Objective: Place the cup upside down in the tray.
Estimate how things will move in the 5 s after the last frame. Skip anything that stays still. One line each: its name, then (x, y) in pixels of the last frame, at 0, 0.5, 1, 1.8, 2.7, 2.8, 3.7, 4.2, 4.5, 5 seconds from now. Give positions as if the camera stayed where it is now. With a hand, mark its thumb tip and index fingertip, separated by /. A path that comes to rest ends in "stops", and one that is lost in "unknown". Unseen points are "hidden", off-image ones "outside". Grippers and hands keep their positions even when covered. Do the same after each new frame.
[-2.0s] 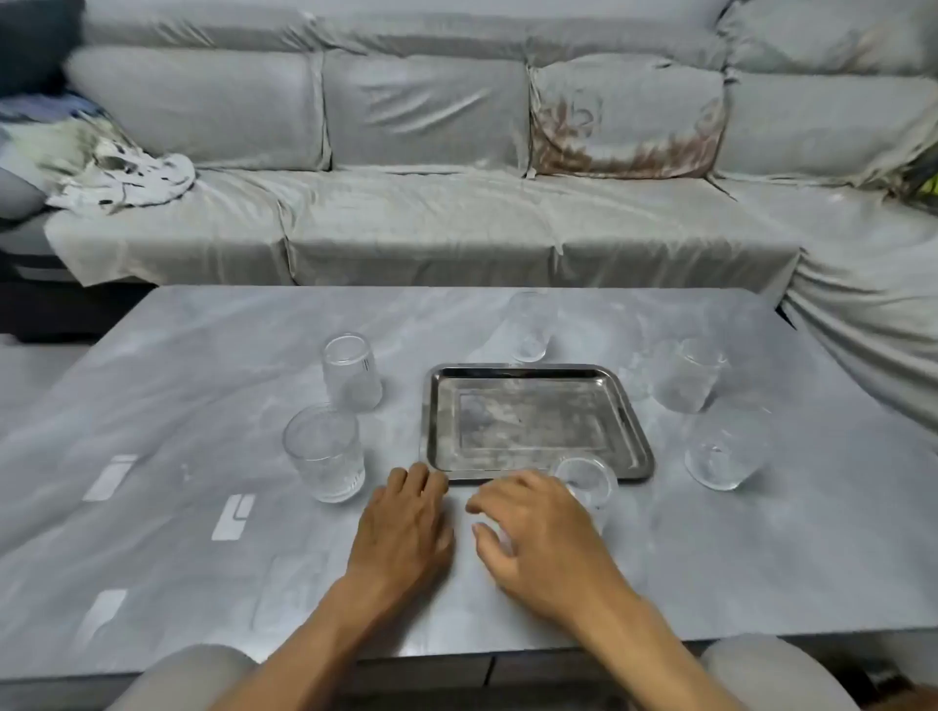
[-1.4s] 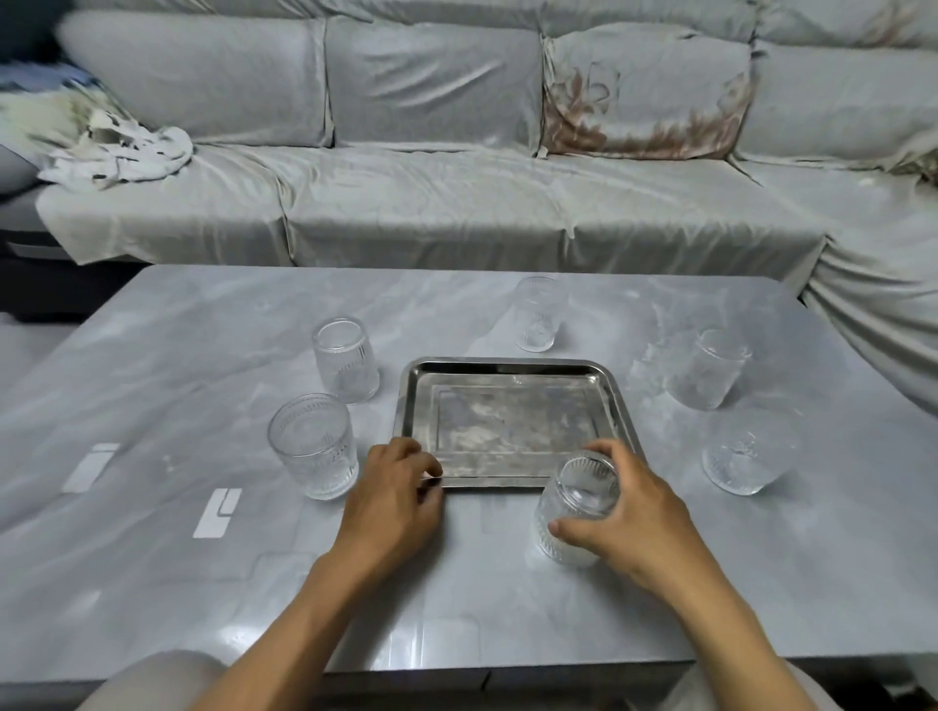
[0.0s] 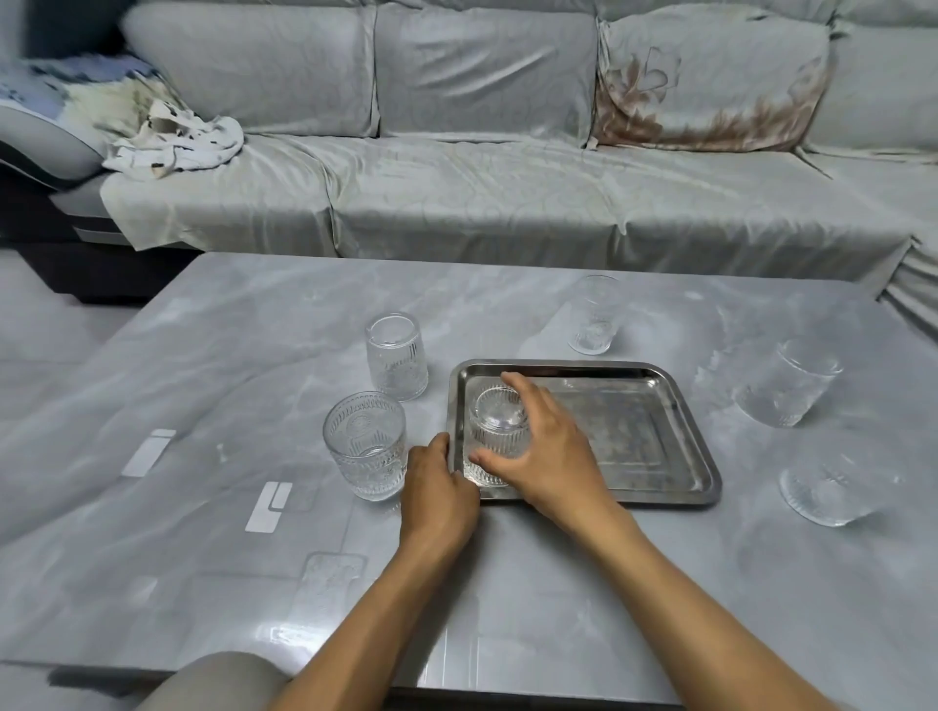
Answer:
ribbed clear glass cup: (366, 444) (366, 444) (497, 393) (583, 423) (574, 435) stops
ribbed clear glass cup: (838, 484) (838, 484) (838, 484) (838, 484) (838, 484) (838, 484) (672, 430) (641, 434) stops
ribbed clear glass cup: (397, 356) (397, 356) (397, 356) (397, 356) (397, 356) (397, 356) (397, 356) (397, 356) (398, 355) (489, 339)
left hand: (455, 472)/(460, 468) (416, 436)/(344, 378) (475, 415)/(436, 354) (519, 465)/(474, 376) (539, 505)/(549, 421) (531, 513)/(549, 425) (527, 500)/(534, 417) (453, 387)/(439, 346) (426, 361)/(373, 319) (510, 340)/(468, 310)
right hand: (474, 454)/(505, 374) (530, 452)/(549, 397) (567, 388)/(539, 390) (568, 424)/(601, 375) (820, 440)/outside (807, 455)/outside (645, 433)/(688, 379) (614, 437)/(642, 398) (634, 402)/(646, 387) (758, 361)/(799, 337)

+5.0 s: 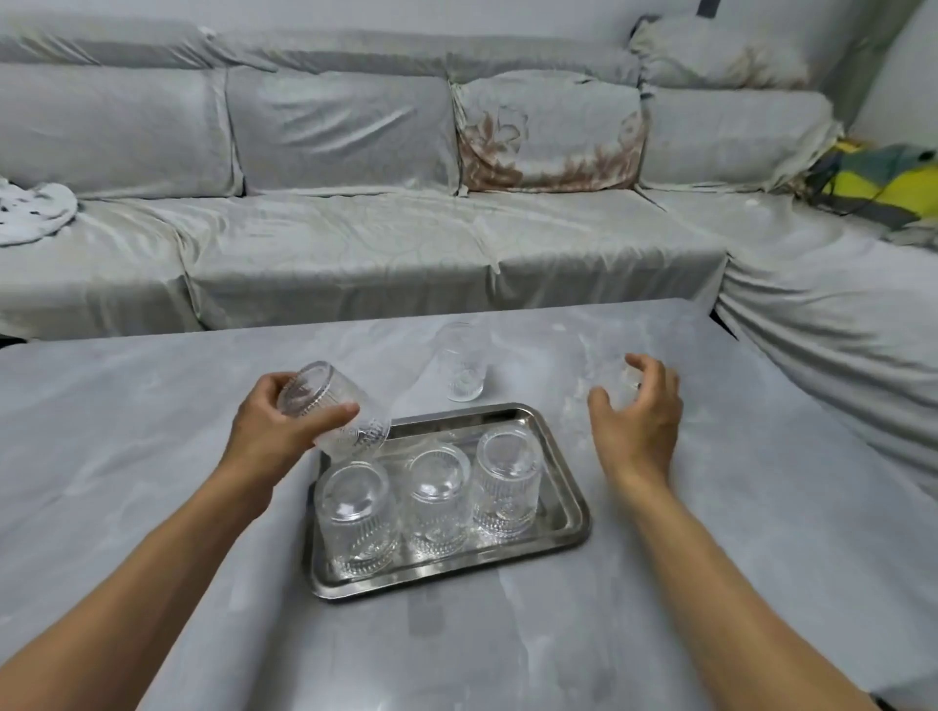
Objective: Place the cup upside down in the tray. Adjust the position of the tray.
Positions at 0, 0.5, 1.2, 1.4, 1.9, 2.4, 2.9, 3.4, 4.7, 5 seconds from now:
ribbed clear glass cup: (336, 410) (353, 432) (344, 437) (337, 439) stops
ribbed clear glass cup: (621, 393) (637, 397) (493, 406) (483, 413) stops
ribbed clear glass cup: (463, 362) (463, 362) (463, 362) (463, 362) (463, 362) (448, 330) (405, 361) (403, 351) (411, 430) (411, 430)
left hand: (355, 409)/(312, 381) (374, 457)/(346, 393) (354, 420)/(344, 387) (386, 445)/(376, 399) (385, 444)/(378, 393) (381, 437)/(374, 390) (378, 374)/(360, 345) (426, 350)/(393, 302) (313, 439)/(304, 414) (297, 470)/(322, 470)
right hand: (598, 392)/(628, 364) (611, 397)/(655, 363) (481, 415)/(495, 380) (470, 423)/(488, 391) (445, 364)/(462, 317) (429, 337)/(466, 283) (421, 360)/(435, 335) (494, 340)/(500, 332) (549, 436)/(544, 451) (541, 441)/(538, 473)

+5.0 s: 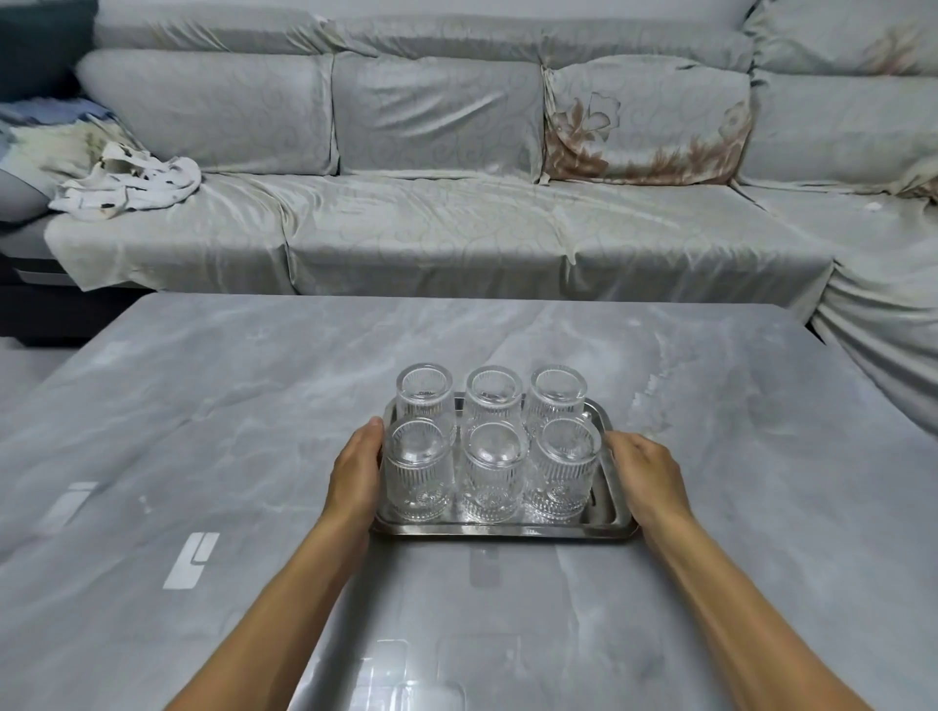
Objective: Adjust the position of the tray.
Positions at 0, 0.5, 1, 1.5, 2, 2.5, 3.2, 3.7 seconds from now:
left hand: (382, 424)/(400, 429) (362, 396)/(385, 393) (384, 389)/(426, 388) (382, 390)/(417, 384) (379, 490)/(384, 408) (441, 512)/(419, 405) (399, 514)/(399, 401) (365, 485)/(369, 474)
right hand: (610, 429)/(602, 461) (600, 395)/(590, 388) (576, 382)/(551, 382) (580, 383)/(557, 384) (572, 503)/(576, 410) (536, 509)/(565, 407) (544, 520)/(563, 406) (600, 480)/(606, 484)

